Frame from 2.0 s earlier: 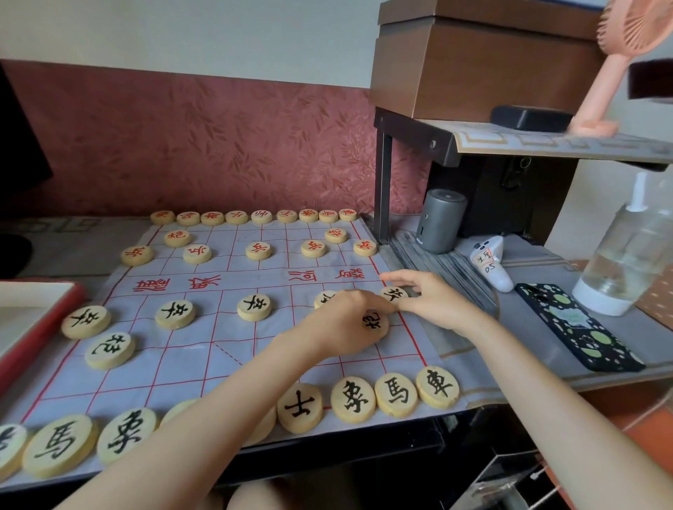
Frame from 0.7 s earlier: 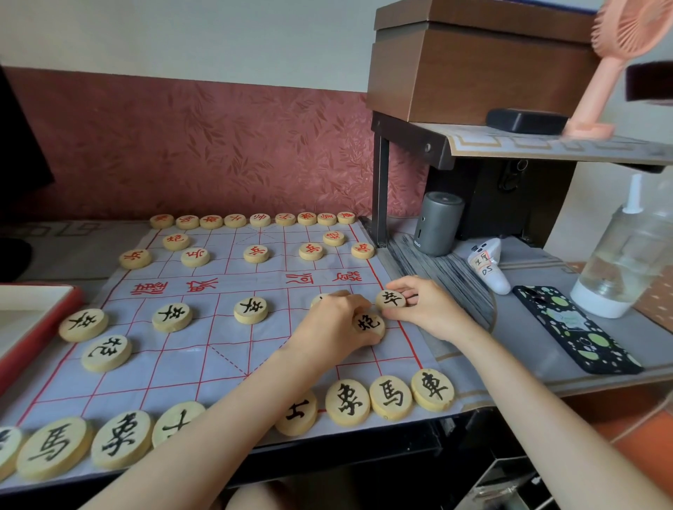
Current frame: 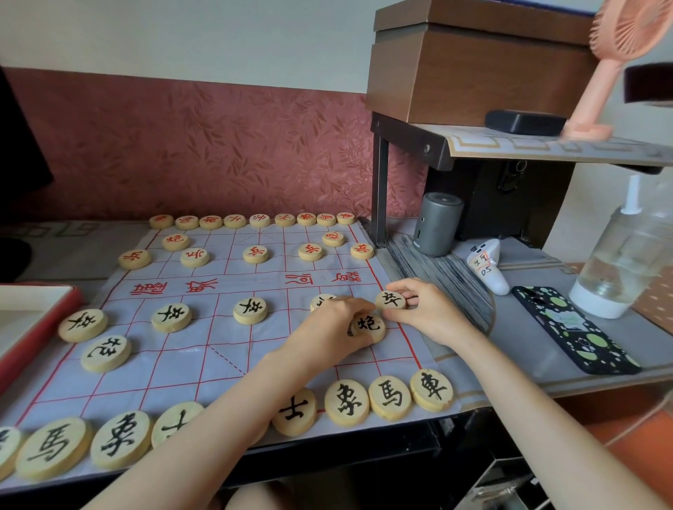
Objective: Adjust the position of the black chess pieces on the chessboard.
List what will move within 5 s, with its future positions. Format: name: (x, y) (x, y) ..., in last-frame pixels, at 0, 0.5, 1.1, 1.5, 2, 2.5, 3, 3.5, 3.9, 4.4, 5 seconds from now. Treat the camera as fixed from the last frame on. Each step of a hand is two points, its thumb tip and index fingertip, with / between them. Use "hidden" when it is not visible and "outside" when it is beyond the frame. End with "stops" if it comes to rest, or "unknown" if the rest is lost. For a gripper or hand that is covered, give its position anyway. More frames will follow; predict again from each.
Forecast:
left hand: (374, 332)/(377, 299) (374, 333)/(381, 305) (278, 296)/(286, 270) (245, 316)/(260, 288) (271, 317)/(261, 291) (258, 317)/(268, 288) (265, 319)/(263, 288) (263, 320)/(262, 283) (169, 312)/(178, 287) (111, 365)/(117, 320) (99, 363)/(131, 323)
right hand: (380, 311)/(383, 286) (379, 312)/(384, 286) (338, 304)/(328, 282) (320, 312)/(305, 294) (301, 299)/(323, 290) (314, 317)/(310, 291) (313, 317)/(313, 292) (311, 320)/(312, 289) (239, 311)/(236, 287) (139, 326)/(175, 295) (172, 333)/(165, 297)

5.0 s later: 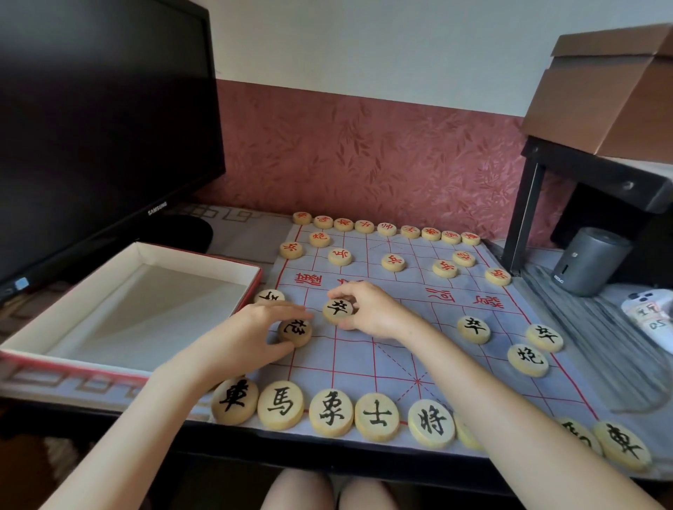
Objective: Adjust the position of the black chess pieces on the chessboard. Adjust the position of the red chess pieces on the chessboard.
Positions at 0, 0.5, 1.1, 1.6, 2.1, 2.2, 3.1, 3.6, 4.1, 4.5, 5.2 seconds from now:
left hand: (295, 340)/(319, 311) (300, 342)/(314, 314) (313, 345)/(298, 305) (308, 349)/(306, 308) (274, 324)/(286, 301) (251, 308)/(261, 288) (239, 300)/(243, 282) (240, 299)/(243, 280) (272, 293)/(279, 276) (308, 339)/(319, 303) (313, 321)/(317, 290)
right hand: (336, 324)/(327, 290) (328, 322)/(329, 291) (328, 323)/(332, 287) (328, 322)/(327, 293) (258, 302)/(275, 280) (248, 306)/(274, 279) (257, 314)/(266, 286) (265, 315)/(263, 280) (331, 313)/(330, 286) (326, 324)/(323, 294) (325, 316)/(324, 283)

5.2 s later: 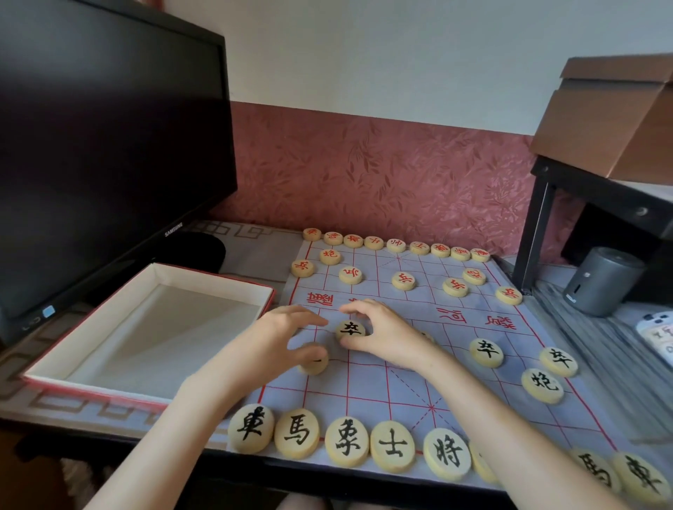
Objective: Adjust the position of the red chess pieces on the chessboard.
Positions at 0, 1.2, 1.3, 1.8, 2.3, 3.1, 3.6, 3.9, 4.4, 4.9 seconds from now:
left hand: (328, 346)/(331, 314) (318, 270)/(305, 258) (313, 270)/(309, 256) (302, 273)/(318, 252) (311, 272)/(306, 258) (310, 272)/(308, 259) (310, 269)/(306, 249) (362, 263)/(366, 245) (393, 281)/(413, 274) (422, 288)/(407, 258)
right hand: (338, 338)/(336, 305) (337, 272)/(355, 269) (338, 273)/(353, 270) (346, 282)/(345, 258) (344, 280)/(350, 261) (344, 279)/(350, 260) (348, 275)/(358, 252) (426, 269)/(423, 256) (460, 293)/(439, 280) (449, 282)/(454, 274)

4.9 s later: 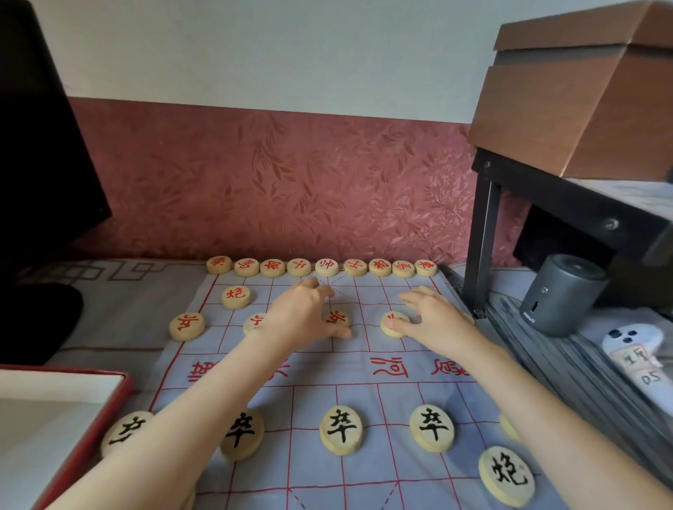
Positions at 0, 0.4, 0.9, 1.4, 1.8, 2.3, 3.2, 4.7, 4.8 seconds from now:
left hand: (352, 331)/(334, 288) (332, 329)/(348, 296) (342, 333)/(339, 301) (342, 334)/(338, 299) (343, 335)/(337, 300) (360, 322)/(344, 293) (429, 306)/(427, 290) (428, 310)/(419, 285) (428, 310)/(419, 285)
right hand: (386, 318)/(394, 302) (394, 336)/(380, 306) (384, 330)/(392, 304) (381, 332)/(392, 307) (385, 332)/(394, 306) (414, 316)/(418, 297) (450, 323)/(455, 311) (452, 333)/(461, 314) (452, 332)/(461, 313)

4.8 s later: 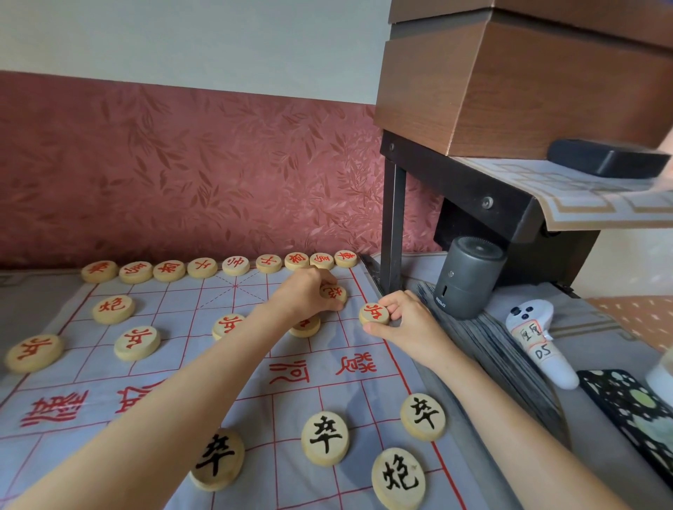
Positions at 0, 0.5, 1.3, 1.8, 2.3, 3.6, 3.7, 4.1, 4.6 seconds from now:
left hand: (342, 303)/(335, 278) (343, 305)/(334, 277) (130, 277)/(138, 269) (73, 279)/(78, 251) (109, 272)/(107, 249) (119, 273)/(94, 259) (114, 276)/(98, 260) (106, 281)/(109, 247) (107, 278)/(104, 253)
right hand: (365, 324)/(375, 304) (366, 324)/(374, 302) (190, 306)/(179, 291) (128, 312)/(89, 290) (88, 324)/(106, 296) (73, 329)/(109, 293) (73, 330)/(106, 284) (92, 332)/(105, 296) (93, 333)/(107, 296)

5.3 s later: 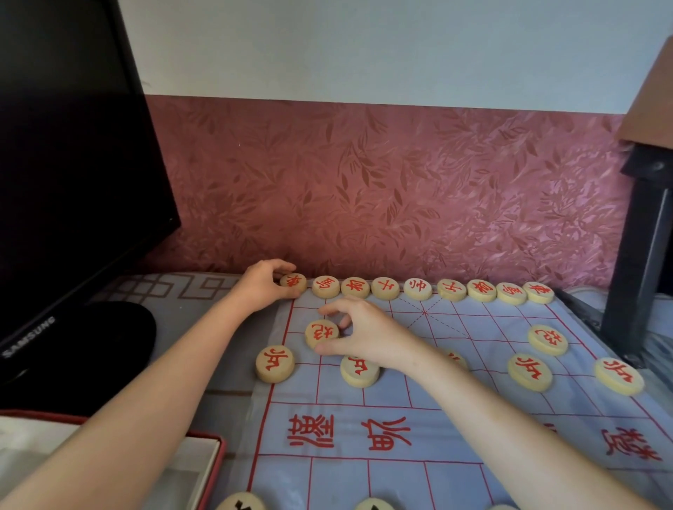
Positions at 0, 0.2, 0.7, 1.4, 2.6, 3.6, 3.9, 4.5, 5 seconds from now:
left hand: (300, 292)/(295, 265) (302, 296)/(298, 267) (304, 294)/(296, 263) (340, 287)/(333, 265) (339, 290)/(343, 263) (335, 294)/(337, 267) (336, 296)/(336, 268) (359, 283)/(362, 255) (393, 293)/(398, 276)
right hand: (312, 345)/(316, 304) (325, 322)/(327, 294) (350, 289)/(349, 274) (338, 294)/(349, 274) (356, 296)/(344, 266) (344, 291)/(347, 270) (341, 293)/(350, 271) (403, 278)/(400, 263) (419, 292)/(405, 277)

